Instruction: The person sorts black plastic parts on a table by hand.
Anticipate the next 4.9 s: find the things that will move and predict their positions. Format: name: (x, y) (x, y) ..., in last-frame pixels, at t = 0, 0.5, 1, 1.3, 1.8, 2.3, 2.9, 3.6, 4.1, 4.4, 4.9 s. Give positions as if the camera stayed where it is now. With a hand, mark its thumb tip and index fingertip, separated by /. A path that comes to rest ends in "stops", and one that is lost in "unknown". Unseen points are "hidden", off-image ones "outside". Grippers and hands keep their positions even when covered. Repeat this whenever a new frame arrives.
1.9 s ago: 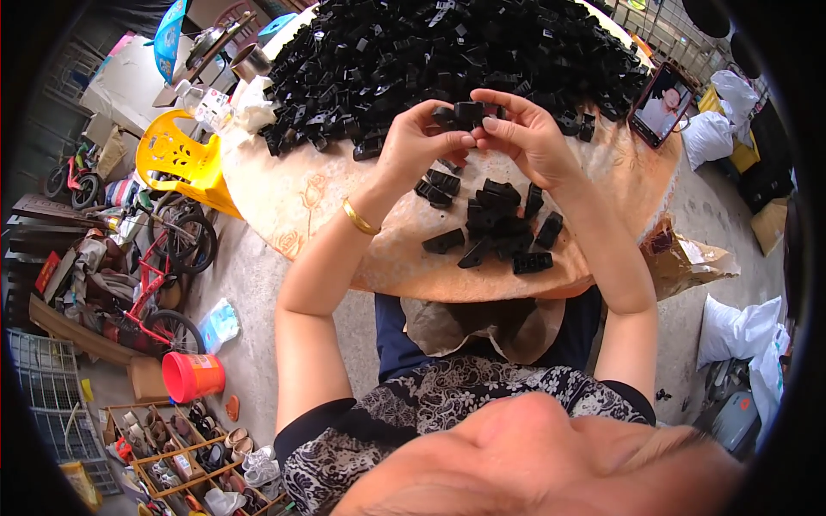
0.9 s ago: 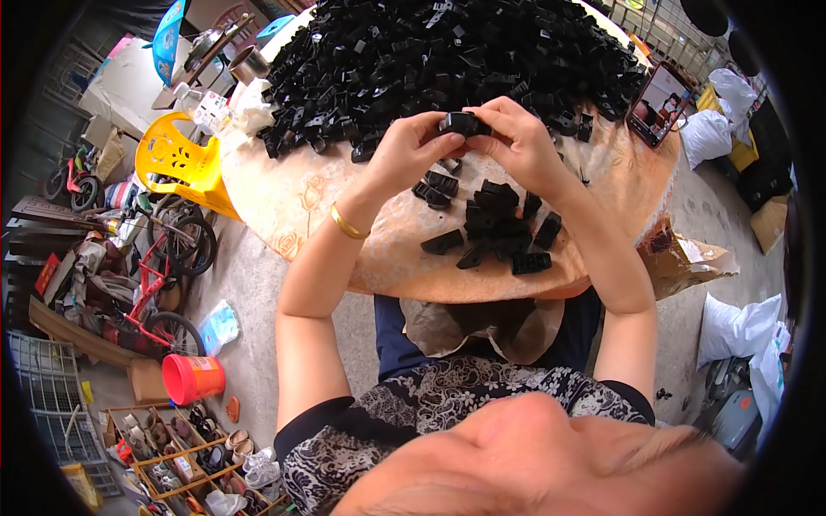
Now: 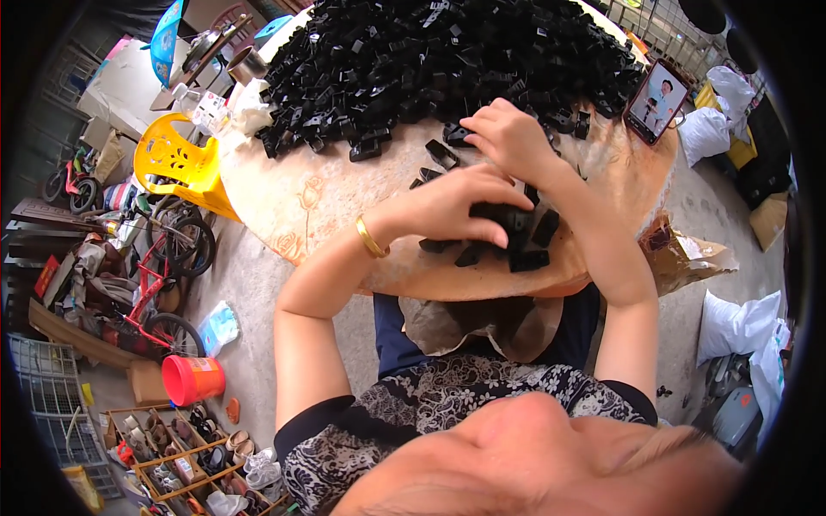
black plastic part: hidden hidden (459, 107) (456, 110) (464, 123) (496, 192) (496, 192) (496, 192) (496, 192) hidden hidden
black plastic part: hidden hidden hidden hidden hidden hidden (468, 128) (463, 125) (483, 153) (509, 225) (509, 225)
left hand: (501, 223)/(518, 202) (419, 108)/(407, 100) (446, 115)/(446, 99) (456, 129)/(456, 104) (454, 127)/(446, 94) (462, 144)/(449, 125) (460, 140)/(452, 117) (462, 137)/(457, 105) (477, 156)/(483, 121) (470, 163)/(484, 148) (466, 155)/(460, 143)
right hand: (472, 137)/(470, 127) (474, 153)/(479, 146) (469, 121)/(473, 116) (471, 123)/(473, 116) (458, 139)/(473, 94) (474, 132)/(465, 111) (494, 123)/(481, 103) (482, 127)/(471, 108) (493, 102)/(480, 95) (487, 142)/(478, 124) (485, 122)/(479, 97)

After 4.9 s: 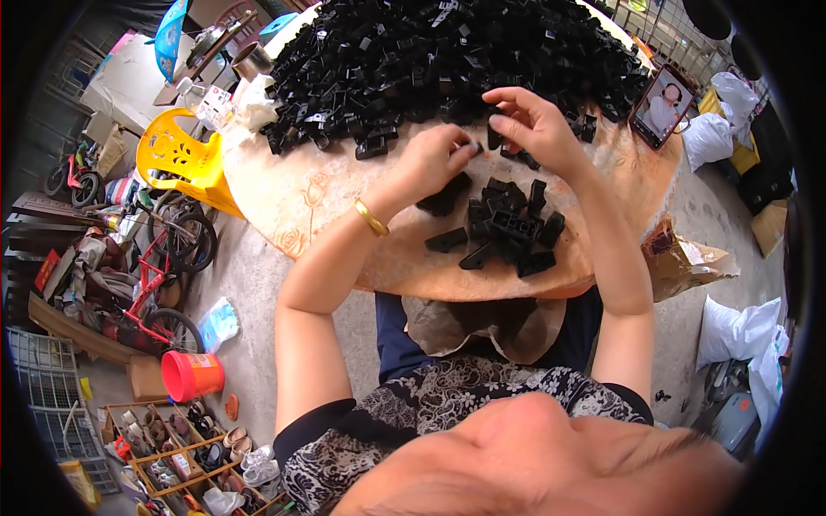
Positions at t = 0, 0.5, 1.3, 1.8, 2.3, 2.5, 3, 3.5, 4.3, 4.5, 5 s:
black plastic part: (496, 133) (467, 126) (469, 135) (475, 135) (476, 120) (474, 124) (465, 125) (472, 122) (531, 239) (481, 280) (481, 280)
left hand: (473, 155)/(467, 144) (463, 139)/(469, 119) (465, 148)/(475, 132) (472, 145)/(480, 125) (463, 127)/(467, 122) (464, 132)/(467, 128) (466, 139)/(468, 125) (465, 124)/(476, 127) (492, 234)/(522, 184) (438, 206)/(464, 161) (460, 133)/(454, 118)
right hand: (493, 123)/(487, 98) (485, 136)/(472, 109) (476, 149)/(465, 112) (476, 146)/(466, 116) (485, 138)/(477, 110) (485, 142)/(475, 113) (488, 144)/(475, 120) (483, 143)/(482, 110) (683, 250)/(624, 238) (725, 389)/(680, 394) (552, 151)/(556, 149)

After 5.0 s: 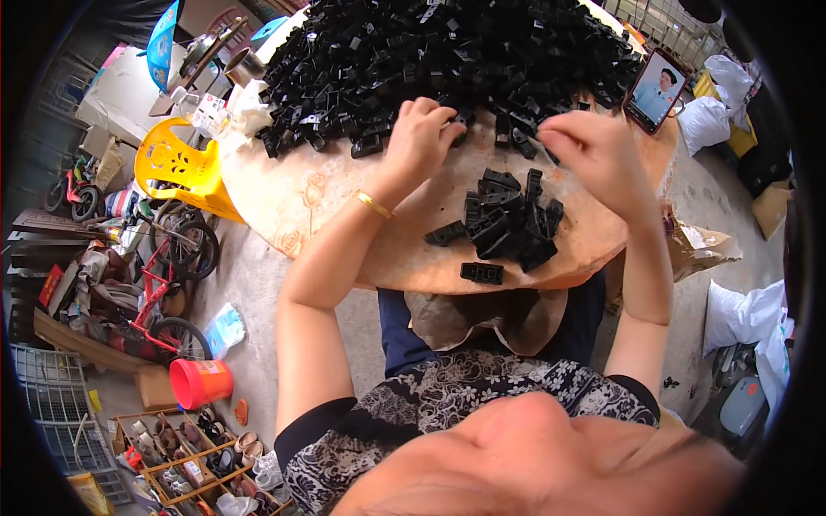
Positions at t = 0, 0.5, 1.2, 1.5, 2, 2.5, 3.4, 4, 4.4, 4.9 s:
black plastic part: (456, 129) (470, 123) (448, 110) (448, 109) (464, 141) (486, 231) stops
black plastic part: hidden hidden hidden hidden hidden hidden (444, 97) (465, 169) (460, 185) (460, 185)
left hand: (459, 126)/(452, 111) (454, 134)/(454, 117) (458, 112)/(456, 96) (454, 108)/(448, 85) (483, 147)/(475, 109) (464, 133)/(453, 114) (445, 102)/(449, 86) (468, 181)/(478, 156) (472, 131)/(452, 122) (473, 130)/(465, 113)
right hand: (551, 139)/(555, 138) (508, 128)/(523, 112) (467, 121)/(467, 100) (465, 126)/(463, 84) (498, 147)/(473, 113) (455, 105)/(434, 96) (464, 105)/(459, 86) (468, 110)/(458, 98) (460, 112)/(457, 108) (477, 111)/(482, 103)

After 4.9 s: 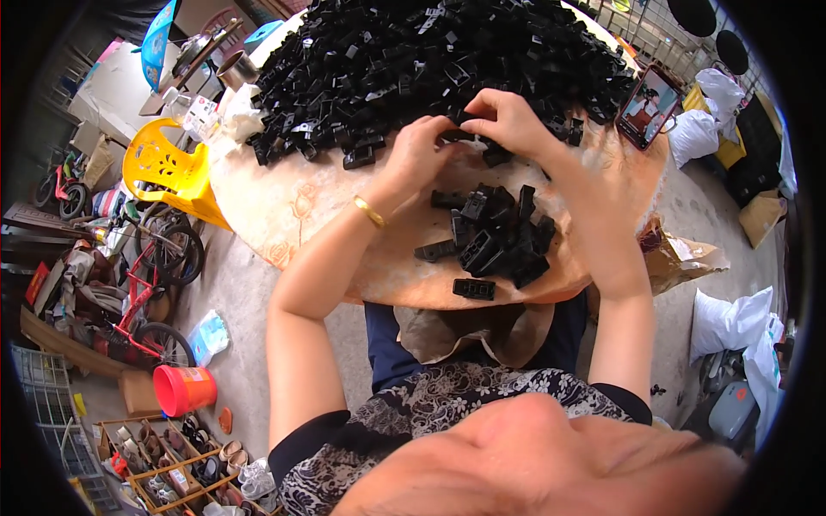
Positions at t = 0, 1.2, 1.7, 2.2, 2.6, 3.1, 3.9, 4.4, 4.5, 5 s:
black plastic part: (457, 134) (412, 111) (450, 186) (450, 186) (450, 186) (450, 186) hidden hidden hidden hidden
black plastic part: hidden hidden (440, 125) (441, 122) (446, 112) (442, 128) (460, 189) (424, 226) stops
black plastic part: hidden hidden hidden hidden hidden hidden (499, 150) (491, 142) (485, 130) (461, 119)
left hand: (460, 144)/(452, 126) (420, 99)/(423, 89) (437, 135)/(435, 118) (447, 130)/(433, 121) (437, 119)/(448, 108) (439, 116)/(447, 109) (479, 208)/(479, 178) (401, 125)/(393, 102) (405, 129)/(398, 100) (414, 135)/(410, 123)
right hand: (465, 126)/(470, 117) (469, 101)/(467, 83) (462, 133)/(456, 122) (455, 135)/(462, 120) (464, 113)/(469, 103) (455, 137)/(445, 112) (500, 160)/(494, 140) (489, 148)/(470, 132) (481, 127)/(469, 105) (473, 114)/(463, 101)

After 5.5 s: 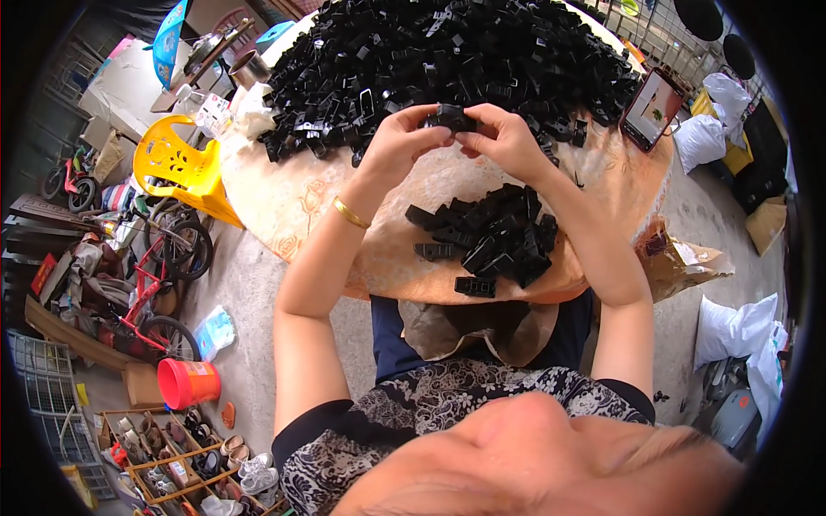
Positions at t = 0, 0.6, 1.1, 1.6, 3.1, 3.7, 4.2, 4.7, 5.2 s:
black plastic part: (450, 119) (446, 140) (463, 138) (465, 195) (465, 195) (465, 195) (465, 195) hidden hidden
black plastic part: hidden hidden hidden (459, 130) (448, 125) (453, 138) (473, 151) (482, 194) (482, 194)
black plastic part: hidden hidden hidden hidden hidden hidden hidden (486, 132) (466, 124)
left hand: (439, 124)/(446, 109) (451, 156)/(452, 119) (457, 139)/(457, 113) (403, 128)/(394, 115) (447, 138)/(441, 105) (454, 145)/(451, 113) (469, 158)/(478, 125) (445, 118)/(442, 94) (461, 136)/(452, 117)
right hand: (461, 136)/(455, 118) (469, 155)/(463, 131) (464, 155)/(455, 130) (462, 140)/(454, 124) (462, 143)/(466, 126) (468, 155)/(467, 127) (490, 114)/(483, 106) (500, 130)/(499, 127) (483, 125)/(473, 115)

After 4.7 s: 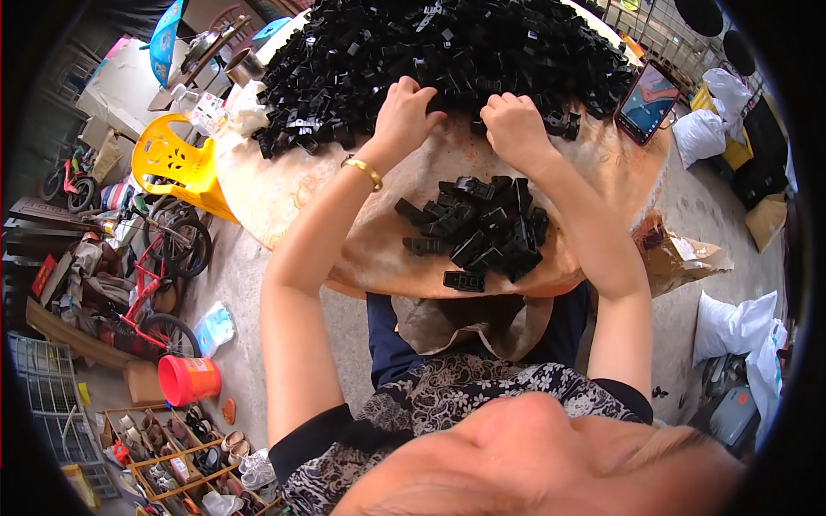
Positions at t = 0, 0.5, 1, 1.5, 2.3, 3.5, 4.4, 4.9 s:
black plastic part: (479, 126) (458, 118) (451, 125) (445, 122) hidden hidden hidden hidden
black plastic part: hidden hidden hidden hidden hidden (488, 115) (458, 117) (469, 100)
left hand: (437, 112)/(433, 89) (452, 130)/(443, 112) (451, 139)/(447, 97) (446, 128)/(436, 93) (470, 169)/(479, 152) (414, 97)/(405, 84) (455, 134)/(447, 102) (440, 108)/(438, 96)
right hand: (493, 124)/(492, 121) (474, 119)/(464, 109) (470, 123)/(461, 113) (459, 127)/(451, 104) (509, 132)/(510, 113) (502, 108)/(484, 94) (451, 133)/(457, 108) (471, 94)/(483, 79)

